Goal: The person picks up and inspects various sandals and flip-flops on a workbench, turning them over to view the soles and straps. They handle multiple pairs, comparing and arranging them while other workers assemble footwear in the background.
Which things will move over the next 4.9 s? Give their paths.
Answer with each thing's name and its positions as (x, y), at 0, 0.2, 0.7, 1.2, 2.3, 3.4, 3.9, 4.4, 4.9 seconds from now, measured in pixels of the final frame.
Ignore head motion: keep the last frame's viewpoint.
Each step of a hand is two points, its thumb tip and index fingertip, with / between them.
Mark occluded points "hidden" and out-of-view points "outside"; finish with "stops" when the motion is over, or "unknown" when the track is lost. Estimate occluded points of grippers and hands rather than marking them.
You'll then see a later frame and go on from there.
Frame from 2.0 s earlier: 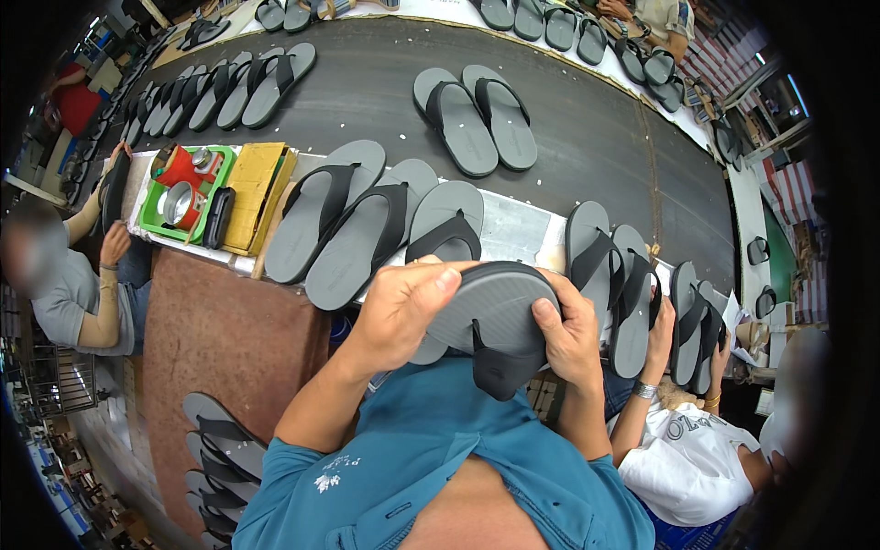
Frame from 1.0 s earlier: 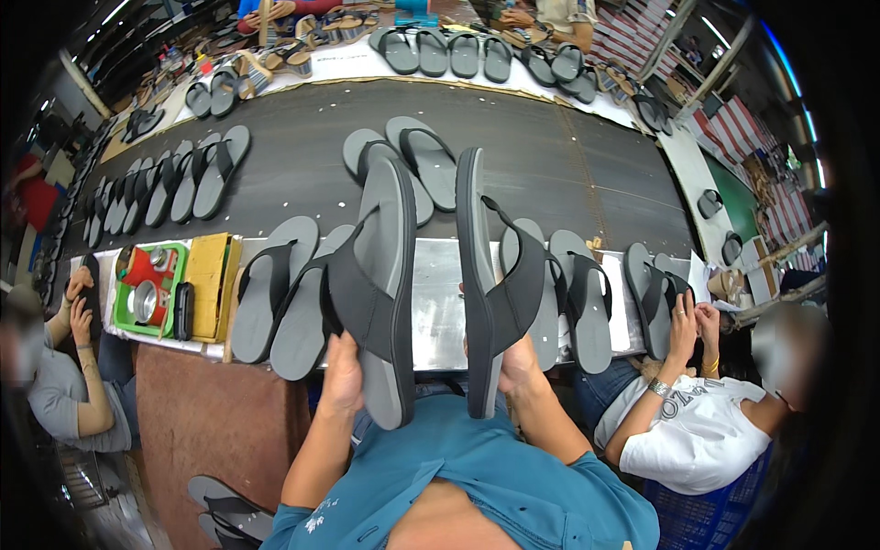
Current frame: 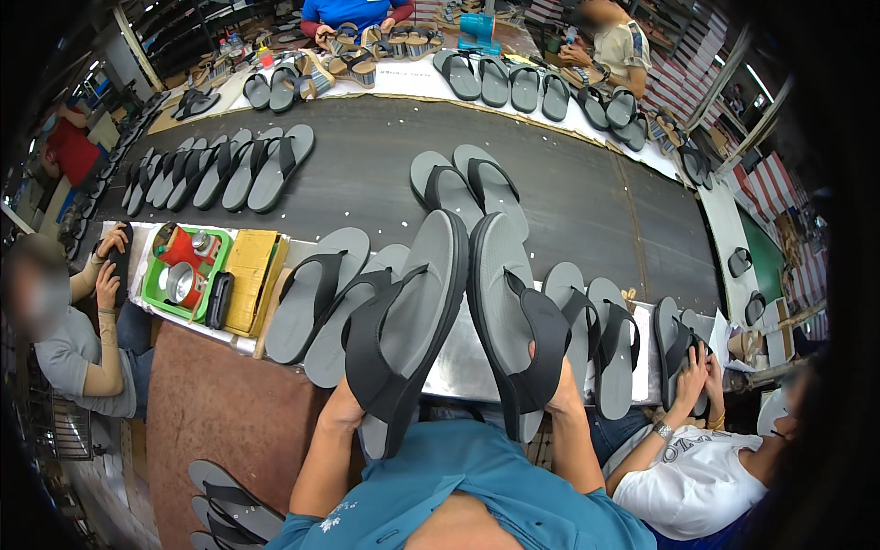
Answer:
grey flip-flop with black strap: (512, 323) (514, 319) (504, 294) (518, 301) (590, 278) (520, 288) (506, 302) (489, 287) (490, 286)
grey flip-flop with black strap: (408, 330) (408, 323) (408, 289) (421, 299) (334, 292) (413, 287) (405, 315) (407, 301) (408, 302)
left hand: (394, 376)/(391, 340) (387, 366)/(380, 331) (385, 353)/(358, 306) (401, 361)/(372, 311) (323, 327)/(318, 277) (351, 300)/(402, 269) (336, 308)/(382, 290) (377, 307)/(409, 295) (378, 310)/(421, 296)
right hand: (528, 346)/(517, 334) (532, 345)/(525, 328) (521, 343)/(548, 296) (524, 350)/(544, 306) (618, 304)/(591, 265) (564, 288)/(499, 275) (561, 292)/(516, 282) (520, 300)/(485, 296) (516, 305)/(479, 295)

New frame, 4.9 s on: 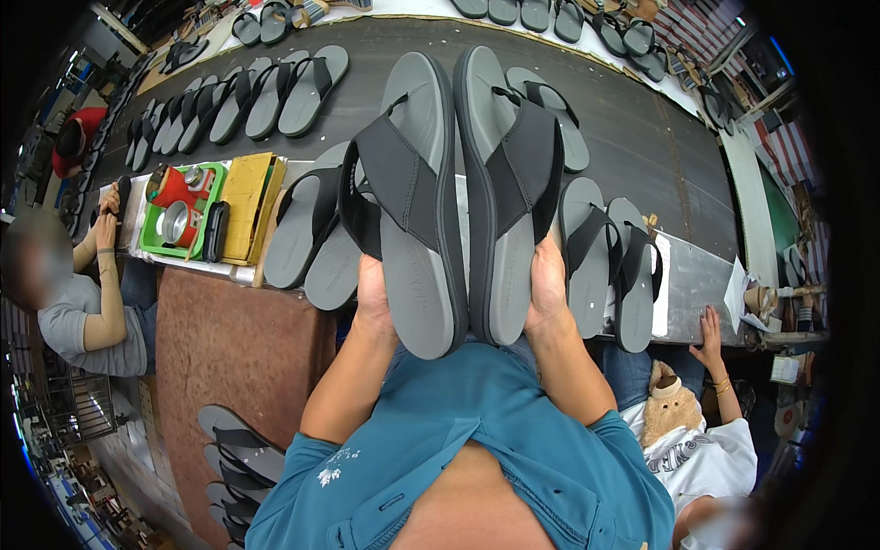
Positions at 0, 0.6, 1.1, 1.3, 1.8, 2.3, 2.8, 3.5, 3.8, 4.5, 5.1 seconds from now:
grey flip-flop with black strap: (503, 192) (519, 186) (524, 186) (521, 188) (532, 204) (541, 186) (526, 189) (512, 235) (508, 232) (487, 228) (475, 138)
grey flip-flop with black strap: (410, 203) (415, 191) (420, 190) (417, 189) (410, 206) (396, 193) (396, 200) (416, 230) (413, 226) (387, 232) (383, 212)
left hand: (378, 218)/(425, 200) (383, 225)/(427, 210) (398, 236)/(428, 213) (398, 247)/(420, 210) (398, 249)/(408, 199) (347, 253)/(374, 234) (349, 258)/(373, 234) (329, 247)/(390, 224) (324, 240)/(383, 219) (354, 232)/(403, 210) (345, 256)/(427, 217)
right hand: (532, 215)/(491, 203) (531, 223)/(488, 212) (532, 230)/(490, 224) (530, 235)/(490, 229) (535, 252)/(502, 231) (583, 244)/(568, 214) (575, 247)/(564, 220) (539, 248)/(520, 214) (536, 254)/(523, 215) (532, 268)/(515, 226) (446, 291)/(473, 226)

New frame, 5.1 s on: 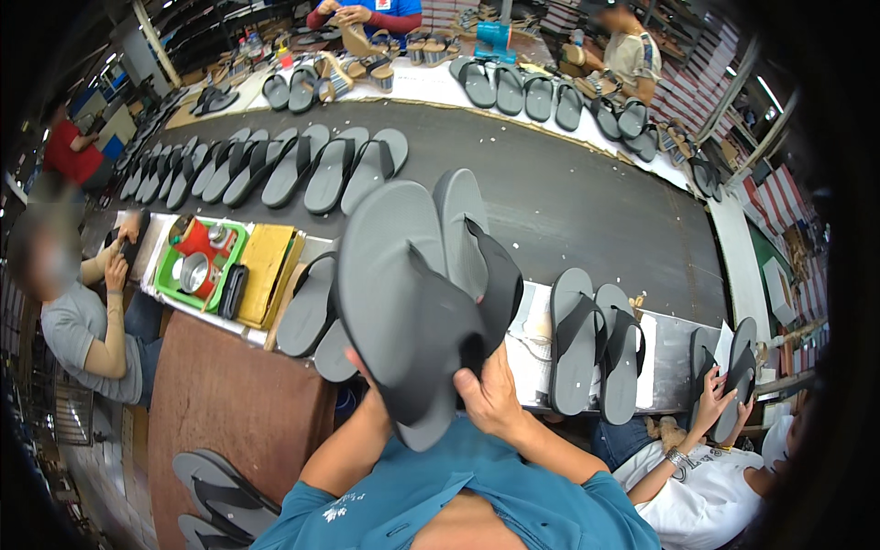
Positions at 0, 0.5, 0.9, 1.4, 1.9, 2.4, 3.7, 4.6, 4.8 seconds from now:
grey flip-flop with black strap: (480, 254) (530, 245) (547, 228) (543, 219) (486, 205) (784, 284) (750, 296) stops
grey flip-flop with black strap: (406, 311) (619, 272) (630, 264) (633, 255) (430, 254) (753, 240) (737, 260) stops
grey flip-flop with black strap: (375, 166) (375, 166) (375, 166) (375, 166) (375, 166) (375, 166) (375, 166) (375, 166) (397, 159)
grey flip-flop with black strap: (334, 169) (334, 169) (334, 169) (334, 169) (334, 169) (334, 169) (334, 169) (334, 169) (361, 159)
left hand: (361, 336)/(432, 306) (496, 433)/(506, 416) (471, 359)/(468, 321) (463, 347)/(455, 308) (452, 345)/(442, 311) (466, 350)/(453, 313) (403, 352)/(402, 338) (432, 354)/(426, 349) (429, 356)/(423, 352)
right hand: (446, 372)/(473, 317) (593, 303)/(585, 283) (605, 273)/(596, 264) (595, 240)/(585, 239) (509, 236)/(513, 224) (777, 224)/(785, 233) (463, 367)/(463, 360) (394, 193)/(415, 179) (388, 178)/(408, 172)

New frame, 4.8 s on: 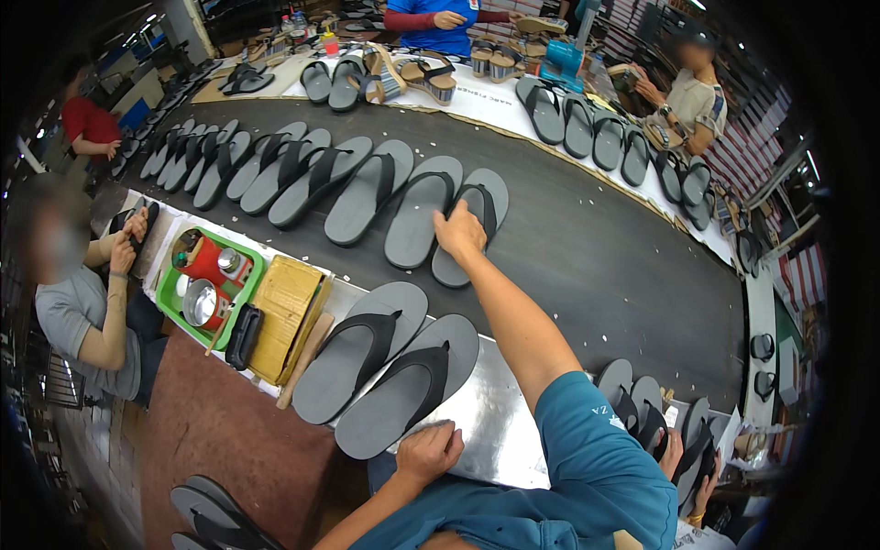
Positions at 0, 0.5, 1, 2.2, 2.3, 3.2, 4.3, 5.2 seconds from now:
grey flip-flop with black strap: (470, 225) (582, 250) (534, 427) (519, 419) (519, 412) (528, 430) (591, 409) (536, 409)
grey flip-flop with black strap: (422, 212) (518, 238) (472, 456) (476, 486) (483, 477) hidden (486, 423) (475, 454)
left hand: (458, 430)/(451, 426) (459, 422)/(447, 398) (433, 426)/(440, 380) (407, 439)/(457, 413) (412, 433)/(461, 409) (478, 444)/(500, 393) (462, 425)/(435, 386) (451, 461)/(479, 448)
right hand: (437, 214)/(460, 209) (561, 234)/(559, 241) (545, 419)/(562, 391) (541, 436)/(562, 405) (538, 428)/(554, 401) (554, 467)/(578, 425) (576, 444)/(556, 440) (510, 464)/(498, 447)

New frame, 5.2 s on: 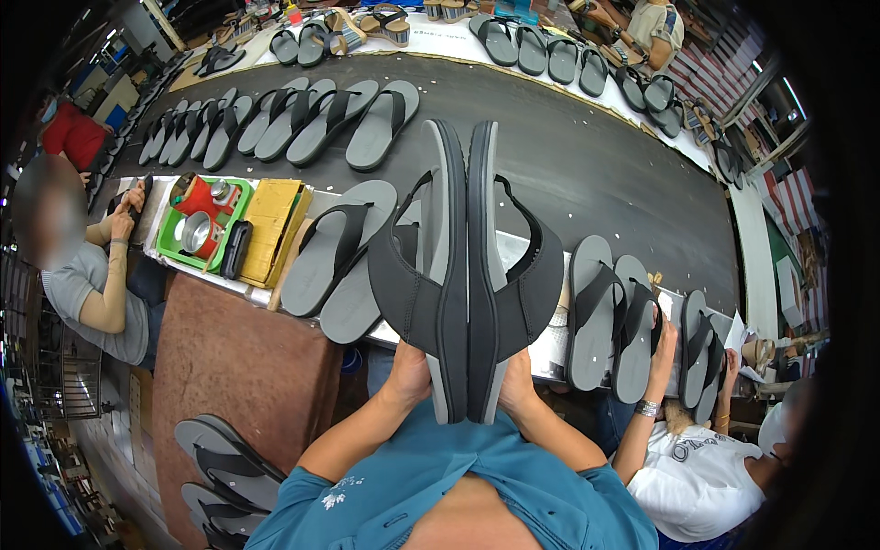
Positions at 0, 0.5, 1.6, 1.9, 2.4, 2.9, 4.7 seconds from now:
grey flip-flop with black strap: (506, 272) (507, 271) (533, 274) (639, 272) (588, 248) (531, 266) (501, 303)
grey flip-flop with black strap: (428, 271) (423, 272) (422, 275) (342, 244) (357, 234) (424, 254) (427, 298)
left hand: (424, 321)/(452, 310) (435, 323)/(433, 279) (388, 317)/(400, 261) (382, 267)/(342, 226) (316, 261)/(352, 213) (374, 255)/(428, 228) (405, 302)/(443, 289)
right hand: (490, 332)/(476, 316) (493, 334)/(479, 323) (574, 317)/(542, 277) (622, 300)/(635, 261) (640, 279)/(602, 236) (570, 273)/(519, 247) (508, 317)/(475, 310)

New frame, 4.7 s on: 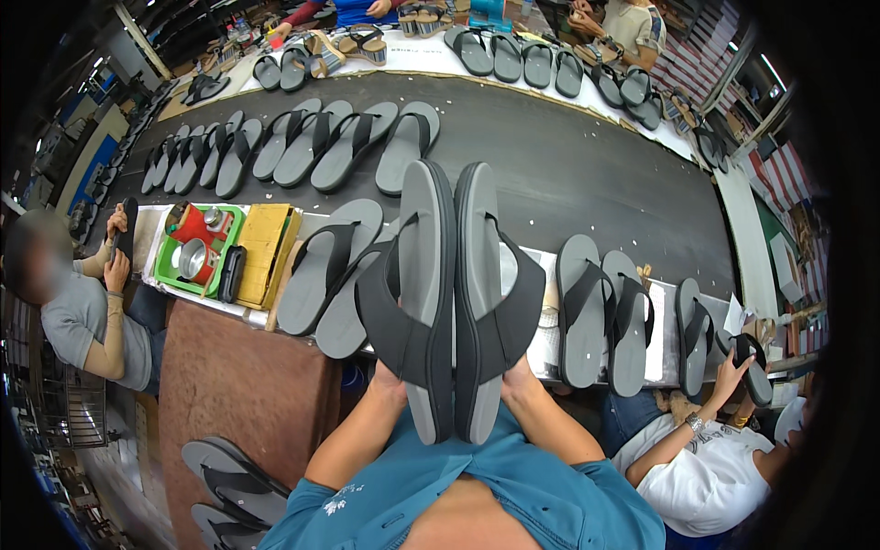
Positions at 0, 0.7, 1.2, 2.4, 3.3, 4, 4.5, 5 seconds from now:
grey flip-flop with black strap: (490, 302) (515, 301) (510, 273) (534, 280) (476, 247) (476, 247) (491, 283) (488, 287)
grey flip-flop with black strap: (415, 302) (396, 309) (385, 280) (431, 280) (473, 332) (413, 304) (359, 297) (401, 299)
left hand: (395, 308)/(430, 292) (351, 308)/(379, 292) (336, 338)/(344, 305) (391, 327)/(384, 298) (437, 357)/(431, 334) (395, 353)/(383, 313) (359, 324)/(383, 305) (408, 350)/(432, 324)
right hand: (497, 315)/(465, 311) (550, 313)/(518, 301) (571, 312)/(569, 290) (578, 310)/(565, 294) (452, 321)/(485, 245) (514, 289)/(529, 255) (528, 287)/(523, 266) (476, 338)/(450, 298)

